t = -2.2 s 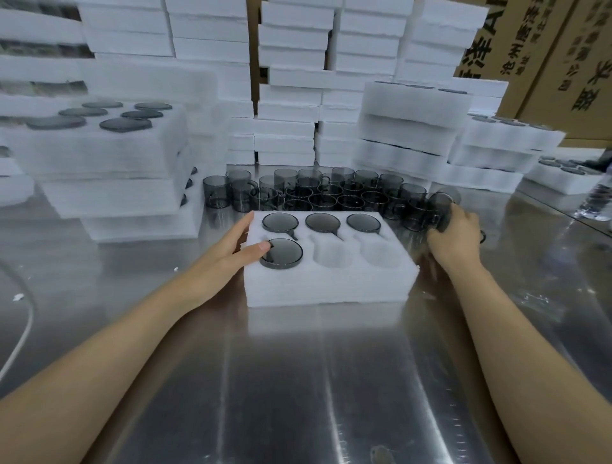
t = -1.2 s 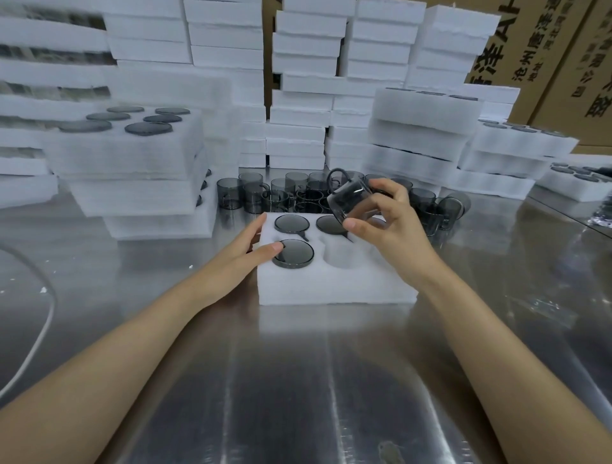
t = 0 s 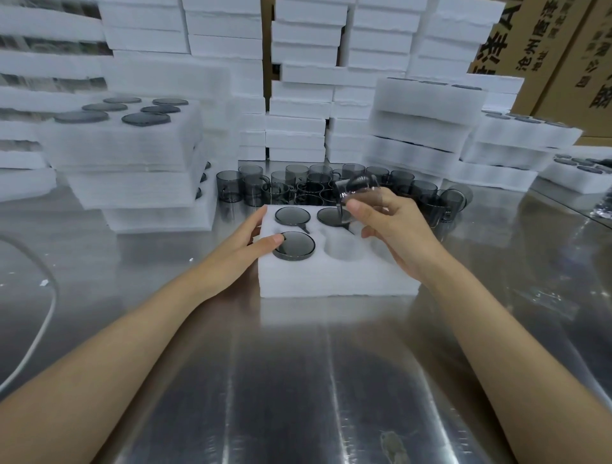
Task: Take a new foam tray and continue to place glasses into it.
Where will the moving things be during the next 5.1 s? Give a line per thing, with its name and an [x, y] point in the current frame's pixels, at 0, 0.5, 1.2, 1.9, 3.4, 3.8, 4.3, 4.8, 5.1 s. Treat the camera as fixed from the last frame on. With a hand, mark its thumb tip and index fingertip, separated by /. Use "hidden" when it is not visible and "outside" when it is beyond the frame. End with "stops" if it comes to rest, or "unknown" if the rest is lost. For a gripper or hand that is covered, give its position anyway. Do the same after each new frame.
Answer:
smoky glass mug: [361, 195] [349, 196] [342, 235] [342, 247] stops
smoky glass mug: [433, 216] [433, 216] [433, 216] [433, 216] [442, 214] [410, 205] [412, 194] [393, 237] [390, 239]
right hand: [348, 206]/[344, 206] [346, 201]/[362, 216] [346, 252]/[361, 240] [329, 302]/[322, 216] [431, 205]/[435, 207] [417, 188]/[418, 202] [413, 174]/[410, 186] [369, 213]/[392, 216] [367, 227]/[380, 223]

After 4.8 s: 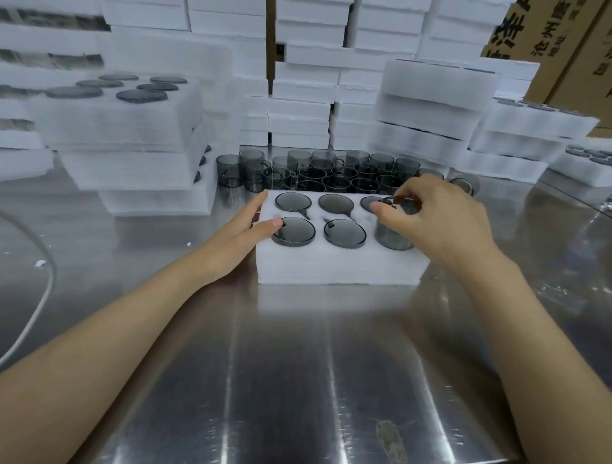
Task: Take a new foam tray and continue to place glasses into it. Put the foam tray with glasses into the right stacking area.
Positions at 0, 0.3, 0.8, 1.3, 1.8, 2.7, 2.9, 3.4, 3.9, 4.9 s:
white foam tray: [341, 239] [341, 239] [341, 239] [341, 239] [333, 219] [333, 111] [292, 115] [276, 130] [275, 135] [279, 139]
smoky glass mug: [344, 233] [344, 233] [344, 233] [344, 233] [336, 231] [337, 88] hidden hidden hidden [284, 126]
left hand: [280, 218]/[269, 187] [279, 218]/[271, 188] [279, 216]/[270, 186] [280, 219]/[270, 186] [269, 211]/[247, 157] [259, 204]/[271, 198] [260, 205]/[275, 206] [265, 208]/[277, 213] [267, 211]/[278, 218] [270, 213]/[279, 220]
right hand: [372, 199]/[396, 204] [370, 214]/[383, 210] [364, 224]/[360, 198] [384, 202]/[391, 179] [390, 205]/[400, 165] [352, 146]/[354, 93] [320, 121]/[308, 89] [290, 146]/[279, 110] [292, 143]/[285, 130] [304, 156]/[302, 121]

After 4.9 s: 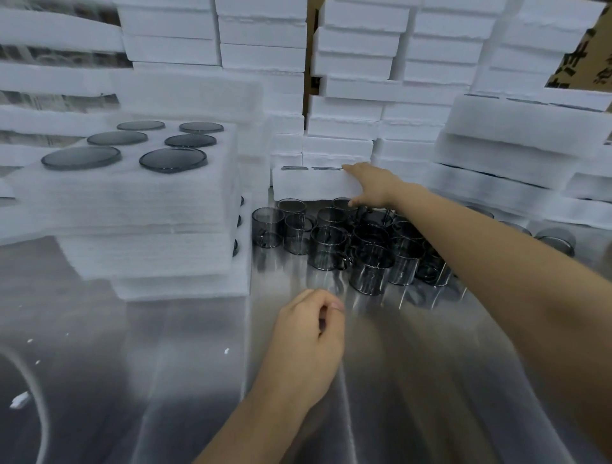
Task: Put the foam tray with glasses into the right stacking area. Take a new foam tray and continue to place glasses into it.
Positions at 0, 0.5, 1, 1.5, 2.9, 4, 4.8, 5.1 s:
white foam tray: [188, 96] [188, 96] [188, 96] [212, 25] [415, 388] [437, 357] stops
smoky glass mug: [326, 169] [327, 185] stops
smoky glass mug: [370, 271] [370, 271] [370, 271] [370, 271] [378, 259] [399, 232] [381, 278] [366, 271]
left hand: [333, 302]/[350, 316] [335, 305]/[352, 317] [336, 303]/[350, 310] [329, 303]/[349, 314] [329, 321]/[345, 282] [333, 298]/[326, 258] [342, 307]/[341, 260] [332, 307]/[356, 272]
right hand: [350, 204]/[346, 163] [350, 206]/[344, 181] [291, 118]/[279, 91] [260, 77]/[267, 43] [368, 251]/[385, 297] [401, 263]/[400, 254] [396, 271]/[379, 241] [387, 285]/[376, 278]

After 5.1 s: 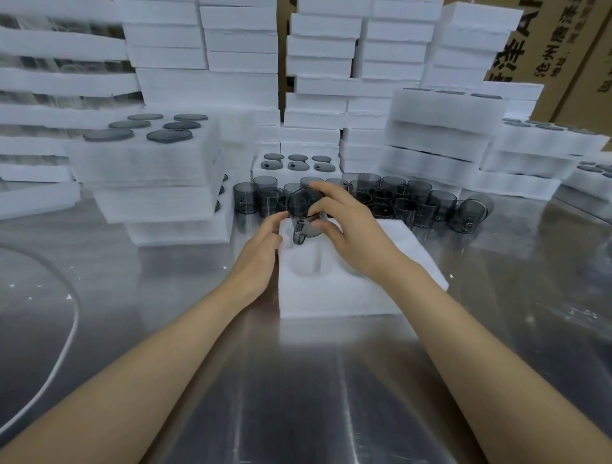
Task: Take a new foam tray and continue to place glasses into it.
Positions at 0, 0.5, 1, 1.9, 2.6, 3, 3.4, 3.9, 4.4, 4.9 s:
smoky glass mug: [306, 212] [301, 223] [304, 230] stops
smoky glass mug: [423, 215] [423, 215] [423, 215] [414, 200] [354, 203] [362, 205] [349, 189] [359, 214] [351, 224] [346, 231]
left hand: [282, 237]/[298, 212] [281, 226]/[298, 214] [295, 235]/[305, 218] [296, 243]/[307, 219] stops
right hand: [321, 222]/[314, 218] [310, 231]/[310, 228] [312, 223]/[302, 219] [410, 208]/[403, 213] [355, 184]/[364, 201] [376, 173]/[348, 189] [361, 191]/[347, 193] [362, 198]/[356, 197] [364, 215]/[346, 210] [337, 222]/[329, 212]

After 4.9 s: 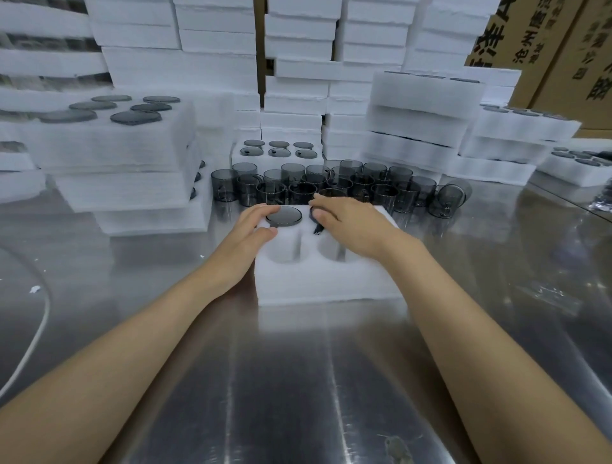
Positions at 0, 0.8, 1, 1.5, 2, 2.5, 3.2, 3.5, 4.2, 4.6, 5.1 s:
smoky glass mug: [422, 191] [422, 191] [422, 191] [411, 178] [383, 171] [390, 175] [375, 207] [375, 209] [370, 212] stops
right hand: [316, 208]/[308, 198] [414, 208]/[409, 186] [386, 206]/[383, 191] [400, 175]/[405, 194] [391, 175]/[389, 181] [408, 169]/[395, 180] [369, 203]/[366, 184] [357, 208]/[360, 192] [356, 211]/[357, 180] [358, 216]/[361, 194] [409, 178]/[386, 194]

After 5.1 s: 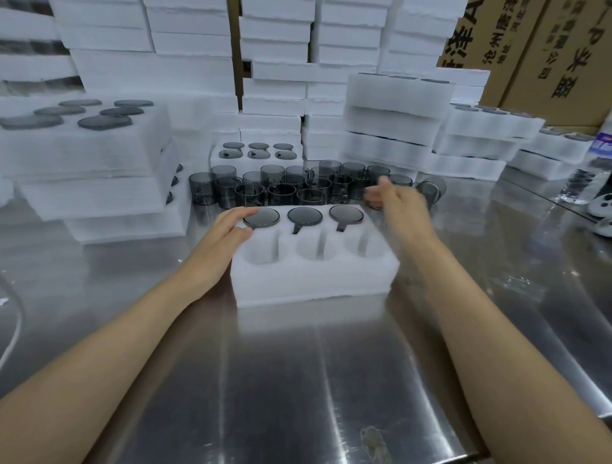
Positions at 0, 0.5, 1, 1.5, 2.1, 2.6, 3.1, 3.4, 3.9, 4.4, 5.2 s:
smoky glass mug: [427, 194] [421, 195] [422, 197] [297, 174] [305, 182] [254, 231] [265, 240] [260, 245] [257, 252] [264, 250] [264, 250]
left hand: [250, 227]/[263, 208] [249, 228]/[262, 206] [250, 228]/[263, 208] [251, 226]/[262, 209] [250, 227]/[263, 208] [258, 216]/[271, 209] [251, 225]/[266, 208] [242, 227]/[266, 210] [245, 221]/[260, 209] [259, 225]/[266, 207] [260, 232]/[271, 209]
right hand: [383, 176]/[362, 193] [410, 205]/[418, 189] [415, 202]/[419, 198] [317, 172]/[316, 188] [302, 186]/[306, 195] [267, 248]/[266, 237] [264, 236]/[265, 212] [258, 240]/[235, 210] [234, 301]/[236, 224] [323, 191]/[311, 189] [414, 195]/[433, 180]

